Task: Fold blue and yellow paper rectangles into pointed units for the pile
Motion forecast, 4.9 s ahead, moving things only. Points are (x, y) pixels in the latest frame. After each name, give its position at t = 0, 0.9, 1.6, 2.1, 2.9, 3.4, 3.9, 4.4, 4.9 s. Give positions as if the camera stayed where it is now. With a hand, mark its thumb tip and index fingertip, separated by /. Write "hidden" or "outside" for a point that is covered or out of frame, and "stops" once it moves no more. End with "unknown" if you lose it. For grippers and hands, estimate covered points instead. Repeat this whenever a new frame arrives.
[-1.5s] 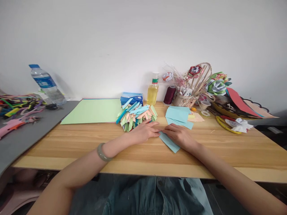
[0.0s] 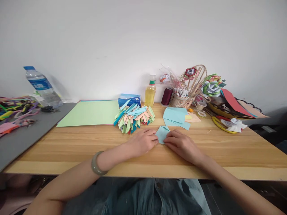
light blue folded paper piece: (162, 134) (159, 133) (161, 133) (161, 140) (163, 145) (163, 147) (163, 147) (163, 146) (164, 143)
left hand: (157, 142)/(157, 143) (156, 141)/(156, 142) (158, 143)/(159, 142) (152, 140)/(156, 140) (149, 138)/(158, 140) (149, 137)/(157, 142) (149, 137)/(157, 142) (148, 136)/(157, 142) (155, 142)/(154, 144)
right hand: (166, 141)/(163, 143) (165, 137)/(165, 142) (170, 142)/(164, 142) (161, 157)/(154, 153) (165, 135)/(162, 137) (165, 138)/(163, 141) (164, 139)/(164, 142) (166, 140)/(162, 141) (173, 152)/(169, 147)

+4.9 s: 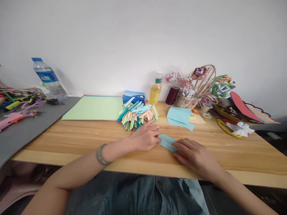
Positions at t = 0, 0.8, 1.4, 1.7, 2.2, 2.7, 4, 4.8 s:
light blue folded paper piece: (168, 142) (167, 135) stops
left hand: (158, 141)/(158, 143) (161, 139)/(159, 140) (159, 138)/(159, 140) (159, 137)/(159, 139) (159, 136)/(158, 139) (158, 136)/(156, 139) (158, 136)/(158, 134) (160, 141)/(165, 139)
right hand: (177, 152)/(172, 147) (176, 136)/(175, 141) (175, 138)/(175, 141) (174, 138)/(175, 142) (172, 136)/(174, 140) (172, 136)/(175, 141) (173, 136)/(172, 136) (177, 142)/(165, 140)

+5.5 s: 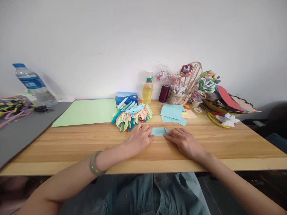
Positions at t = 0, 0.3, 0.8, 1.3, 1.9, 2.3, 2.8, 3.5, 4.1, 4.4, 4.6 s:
left hand: (151, 138)/(152, 137) (149, 137)/(150, 137) (150, 132)/(152, 132) (156, 132)/(158, 131) (151, 132)/(153, 131) (154, 136)/(151, 136) (152, 133)/(151, 136) (152, 132)/(152, 135) (151, 133)/(151, 133) (153, 133)/(159, 134) (158, 142)/(160, 135)
right hand: (173, 138)/(164, 137) (175, 137)/(167, 137) (170, 146)/(163, 146) (168, 134)/(160, 132) (168, 135)/(163, 133) (168, 136)/(163, 134) (168, 133)/(166, 135) (166, 130)/(166, 134) (166, 131)/(166, 134) (165, 130)/(165, 132) (166, 129)/(166, 131)

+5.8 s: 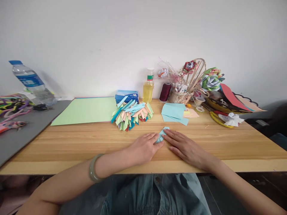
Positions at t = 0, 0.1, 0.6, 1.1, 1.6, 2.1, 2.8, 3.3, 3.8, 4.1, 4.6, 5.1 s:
left hand: (155, 149)/(162, 141) (155, 149)/(162, 141) (155, 149)/(161, 141) (155, 150)/(161, 141) (151, 144)/(159, 140) (155, 144)/(158, 144) (157, 141)/(159, 139) (156, 142)/(161, 141) (154, 142)/(161, 142) (150, 140)/(162, 143) (152, 146)/(162, 144) (151, 140)/(159, 145)
right hand: (170, 148)/(161, 136) (170, 148)/(161, 136) (170, 149)/(161, 136) (169, 148)/(160, 136) (169, 148)/(160, 136) (169, 148)/(160, 136) (169, 148)/(161, 136) (168, 147)/(161, 136) (171, 145)/(165, 131) (171, 147)/(164, 132) (171, 145)/(164, 132) (170, 142)/(162, 137)

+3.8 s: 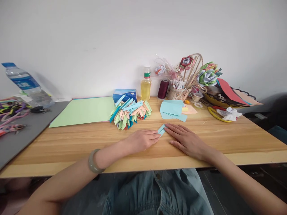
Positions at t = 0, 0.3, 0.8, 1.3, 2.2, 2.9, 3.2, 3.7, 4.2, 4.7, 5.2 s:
light blue folded paper piece: (161, 130) (162, 131) (162, 131) (161, 134) (159, 133) (158, 133) (158, 133) (156, 131) (153, 127) (158, 131) (159, 129)
left hand: (153, 140)/(160, 139) (149, 138)/(161, 140) (151, 144)/(161, 141) (149, 137)/(158, 142) (155, 133)/(153, 135) (151, 130)/(152, 131) (151, 130)/(152, 132) (146, 129)/(147, 131) (151, 129)/(151, 129) (156, 128)/(154, 130) (154, 125)/(156, 124)
right hand: (170, 142)/(163, 128) (170, 143)/(163, 130) (170, 142)/(162, 129) (168, 139)/(161, 134) (163, 131)/(163, 135) (163, 129)/(164, 131) (164, 128)/(166, 130) (168, 128)/(165, 126) (160, 127)/(158, 128) (156, 131)/(156, 138) (156, 130)/(157, 137)

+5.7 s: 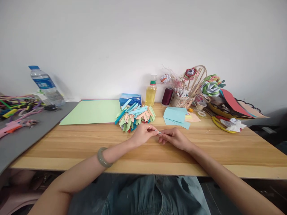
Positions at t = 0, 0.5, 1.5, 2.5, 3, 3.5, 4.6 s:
light blue folded paper piece: (160, 134) (158, 133) (160, 135) (153, 120) (127, 103) (132, 111) (124, 106)
left hand: (158, 132)/(158, 134) (160, 134)/(157, 135) (157, 135)/(155, 136) (145, 121)/(147, 123) (123, 103)/(125, 100) (125, 109)/(127, 109) (113, 123)/(114, 120)
right hand: (159, 135)/(159, 142) (158, 135)/(160, 143) (163, 135)/(164, 142) (173, 120)/(169, 123) (164, 123)/(161, 121) (139, 111)/(136, 109) (128, 107)/(126, 107)

